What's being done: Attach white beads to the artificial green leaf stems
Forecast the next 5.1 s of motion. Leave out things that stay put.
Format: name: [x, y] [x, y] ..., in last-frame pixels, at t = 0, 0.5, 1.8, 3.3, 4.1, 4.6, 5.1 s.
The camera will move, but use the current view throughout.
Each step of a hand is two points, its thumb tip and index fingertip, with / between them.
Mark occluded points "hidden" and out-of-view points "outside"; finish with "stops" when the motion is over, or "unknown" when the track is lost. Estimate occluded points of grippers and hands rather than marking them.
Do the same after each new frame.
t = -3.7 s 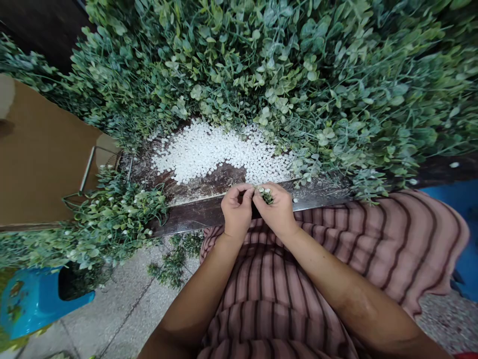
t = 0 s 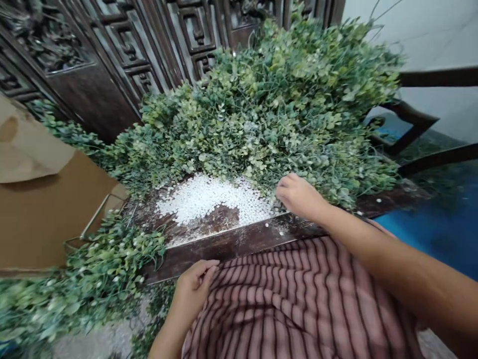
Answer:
artificial green leaf sprig: hidden [307, 168] [237, 235] [227, 249] [221, 249] [218, 245] [221, 241]
left hand: [213, 268]/[219, 266] [198, 225]/[198, 217] [243, 244]/[240, 241] [213, 228]/[212, 228] [215, 231]/[218, 228] unknown
right hand: [278, 195]/[277, 199] [310, 147]/[305, 149] [239, 227]/[233, 223] [227, 229]/[225, 239] [223, 234]/[222, 243] [223, 233]/[222, 238] [225, 231]/[222, 238]

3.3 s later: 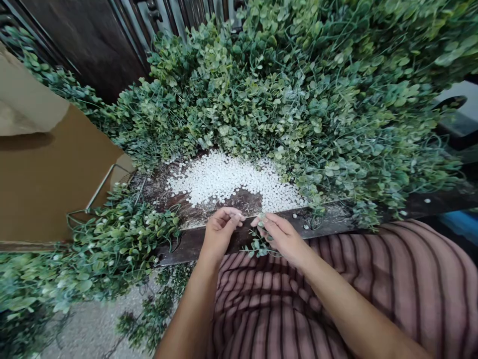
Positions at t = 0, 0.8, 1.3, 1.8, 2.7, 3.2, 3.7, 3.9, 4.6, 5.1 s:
artificial green leaf sprig: [258, 241] [250, 240] [244, 233] [248, 230] [245, 224] stops
right hand: [260, 218]/[254, 228] [253, 223]/[250, 232] [249, 221]/[248, 226] [252, 219]/[250, 227] [246, 217]/[243, 225] [248, 217]/[244, 225] [248, 219]/[245, 227] [248, 219]/[244, 226] [247, 218]/[246, 226] [248, 215]/[247, 224]

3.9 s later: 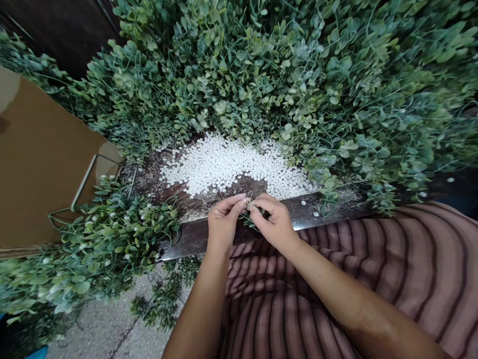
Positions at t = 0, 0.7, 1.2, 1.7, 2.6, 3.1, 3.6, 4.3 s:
artificial green leaf sprig: [251, 216] [251, 216] [251, 214] [258, 209] [261, 200] [264, 196] [316, 174] [298, 199]
left hand: [247, 202]/[244, 196] [247, 204]/[248, 199] [250, 203]/[252, 199] [242, 209]/[243, 196] [241, 195]/[245, 197] [250, 188]/[248, 193] [252, 177]/[252, 170] [244, 172]/[245, 170]
right hand: [253, 210]/[250, 218] [252, 209]/[251, 217] [252, 205]/[252, 215] [265, 187]/[265, 195] [255, 188]/[258, 186] [257, 196]/[252, 198] [310, 159]/[304, 167] [291, 181]/[285, 188]

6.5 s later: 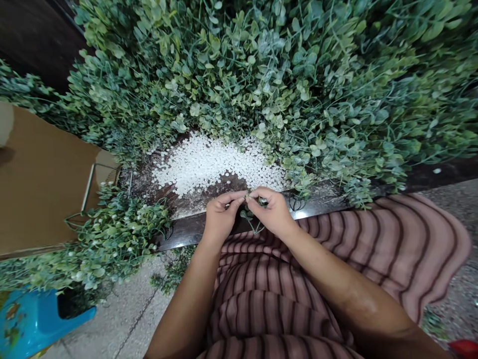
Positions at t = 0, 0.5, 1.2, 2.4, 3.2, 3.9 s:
artificial green leaf sprig: [251, 210] [251, 210] [252, 209] [251, 209] [252, 208] [245, 203]
left hand: [244, 198]/[246, 194] [245, 197]/[245, 193] [245, 198]/[246, 193] [246, 198]/[246, 195] [247, 197]/[247, 196] [245, 206]/[235, 198]
right hand: [249, 199]/[251, 205] [250, 199]/[253, 206] [251, 199]/[255, 205] [248, 200]/[250, 206] [247, 198]/[248, 203] [244, 208]/[253, 213]

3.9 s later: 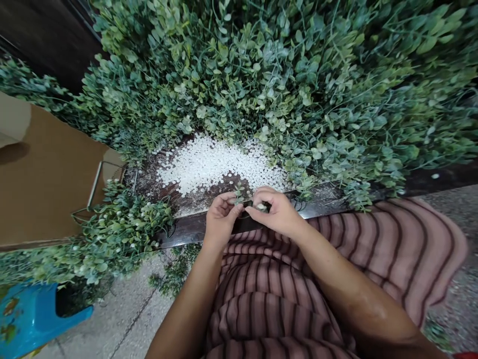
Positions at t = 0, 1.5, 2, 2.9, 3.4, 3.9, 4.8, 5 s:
artificial green leaf sprig: [247, 201] [258, 209] [256, 212] [258, 218] stops
left hand: [248, 205]/[237, 197] [199, 190]/[200, 186] [203, 184]/[205, 185] [248, 201]/[246, 200] [244, 203]/[241, 200] [244, 206]/[240, 204] [248, 206]/[242, 207] [250, 205]/[245, 206]
right hand: [247, 206]/[255, 212] [251, 196]/[251, 203] [248, 200]/[247, 204] [249, 202]/[247, 206] [247, 204]/[246, 210] [246, 206]/[248, 215] stops

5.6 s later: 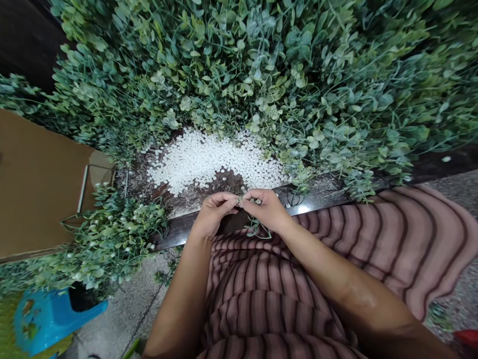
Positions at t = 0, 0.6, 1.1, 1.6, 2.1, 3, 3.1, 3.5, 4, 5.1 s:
artificial green leaf sprig: [254, 217] [243, 208] [213, 205] [197, 211] [210, 217] hidden hidden hidden hidden hidden
artificial green leaf sprig: hidden hidden hidden hidden hidden hidden hidden [325, 162] [307, 201] [248, 202]
left hand: [240, 201]/[238, 202] [230, 202]/[228, 200] [226, 215]/[219, 207] [201, 216]/[192, 207] [202, 220]/[199, 207] unknown
right hand: [241, 202]/[244, 210] [246, 193]/[245, 193] [256, 199]/[260, 200] [249, 204]/[248, 203] [232, 225]/[227, 202] [286, 185]/[282, 179] [288, 183]/[291, 164] [321, 155]/[318, 141] [310, 164]/[308, 166] [250, 196]/[243, 181]

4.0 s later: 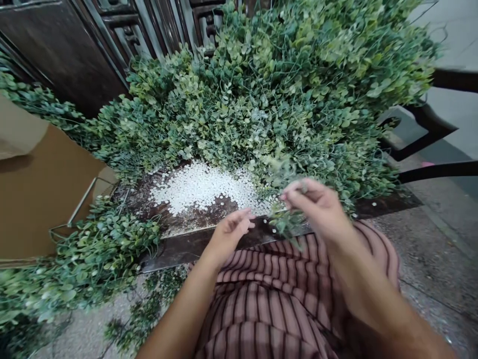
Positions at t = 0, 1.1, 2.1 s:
artificial green leaf sprig: [288, 214] [248, 217] [242, 225]
left hand: [250, 219]/[251, 212] [247, 220]/[242, 218] [222, 216]/[223, 214]
right hand: [288, 191]/[287, 193] [251, 211]/[245, 201] [236, 224]/[238, 229]

